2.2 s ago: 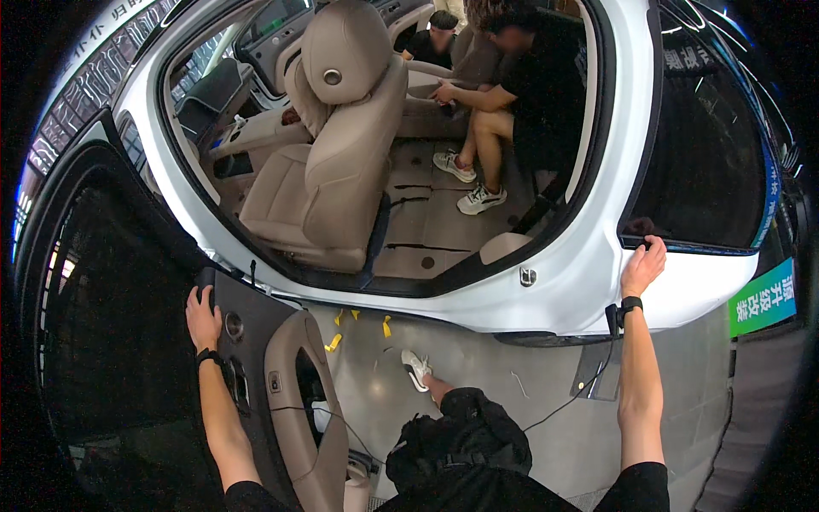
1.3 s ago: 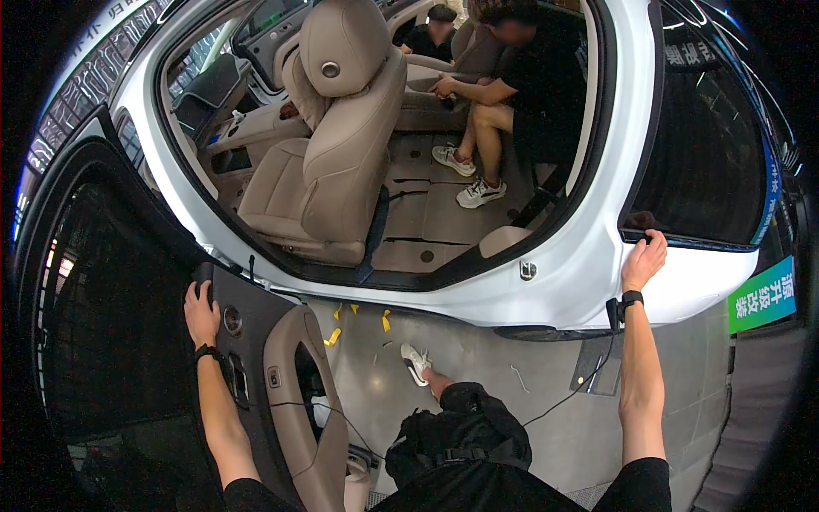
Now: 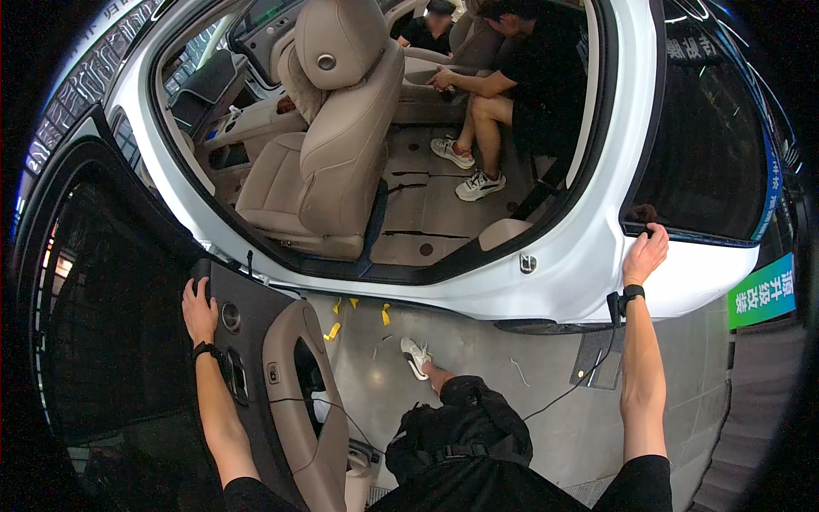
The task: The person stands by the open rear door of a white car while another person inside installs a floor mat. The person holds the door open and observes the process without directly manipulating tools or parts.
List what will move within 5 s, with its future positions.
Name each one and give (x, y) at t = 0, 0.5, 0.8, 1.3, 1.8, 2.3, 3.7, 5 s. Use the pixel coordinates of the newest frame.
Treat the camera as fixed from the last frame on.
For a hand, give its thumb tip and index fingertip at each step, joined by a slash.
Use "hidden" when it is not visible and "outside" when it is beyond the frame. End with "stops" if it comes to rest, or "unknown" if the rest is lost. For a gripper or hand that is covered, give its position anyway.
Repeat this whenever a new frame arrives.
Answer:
rear car door with brown inner panel: (252, 372) (252, 372) (252, 372) (252, 373) (252, 373) (252, 372) (226, 400) (223, 417)

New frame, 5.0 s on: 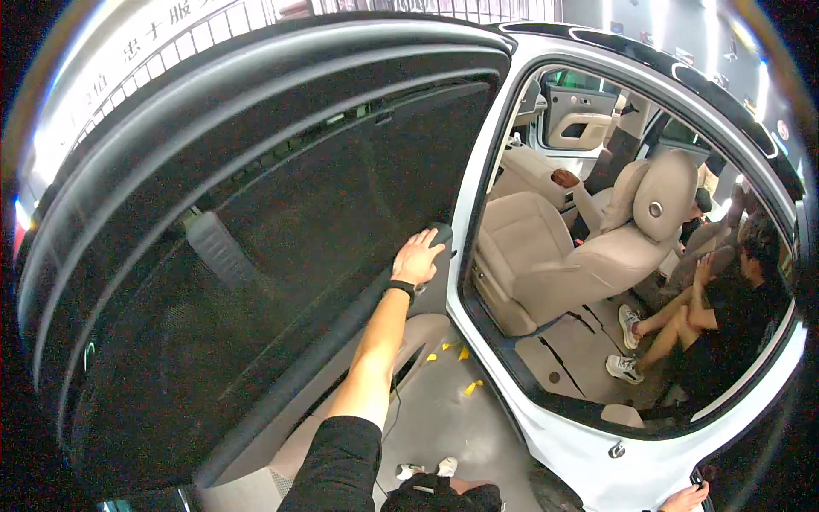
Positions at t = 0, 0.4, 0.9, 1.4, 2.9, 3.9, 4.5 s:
rear car door with brown inner panel: (320, 326) (365, 333) (379, 324) stops
left hand: (434, 263)/(445, 246) (421, 264)/(435, 246) stops

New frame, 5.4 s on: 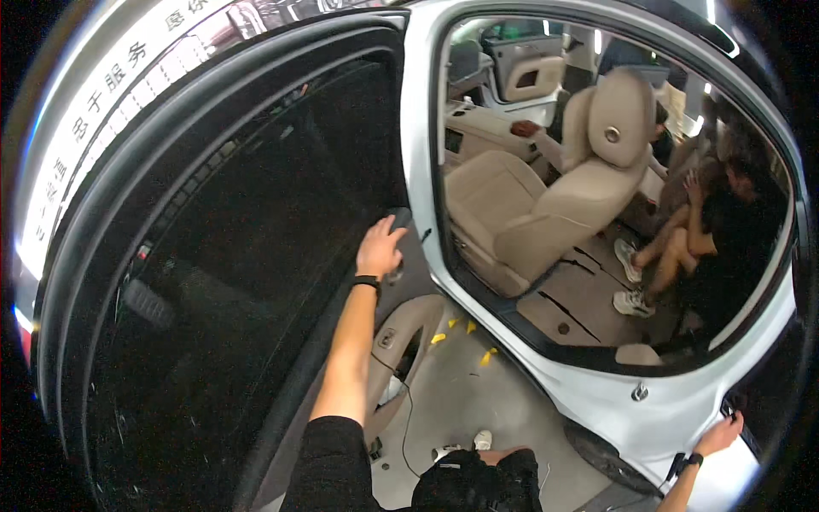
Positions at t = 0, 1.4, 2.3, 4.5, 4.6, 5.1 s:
rear car door with brown inner panel: (320, 339) (371, 325) stops
left hand: (395, 251)/(403, 229) (385, 252)/(393, 225) (359, 288)/(368, 258) unknown

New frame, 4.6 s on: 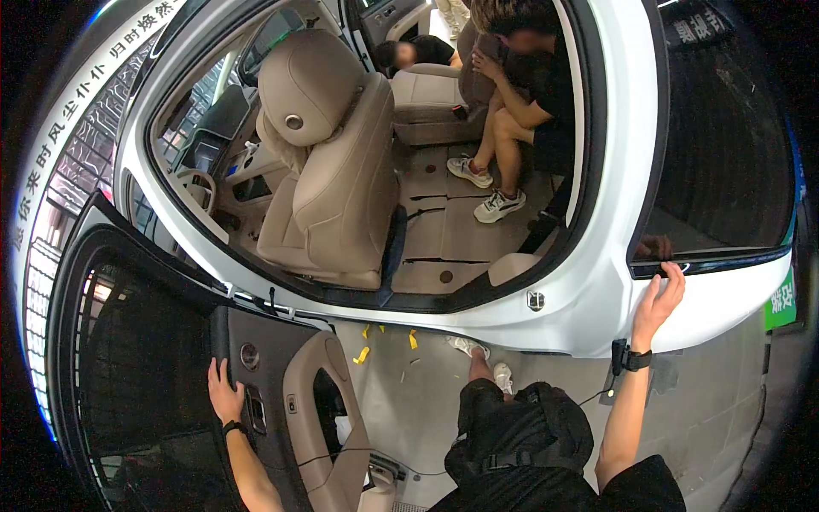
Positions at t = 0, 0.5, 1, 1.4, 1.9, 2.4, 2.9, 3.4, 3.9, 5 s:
right hand: (658, 275)/(665, 265) (659, 276)/(665, 265) (658, 276)/(665, 265) (658, 276)/(665, 265) (658, 277)/(665, 265) (658, 276)/(665, 264) (640, 273)/(666, 258) stops

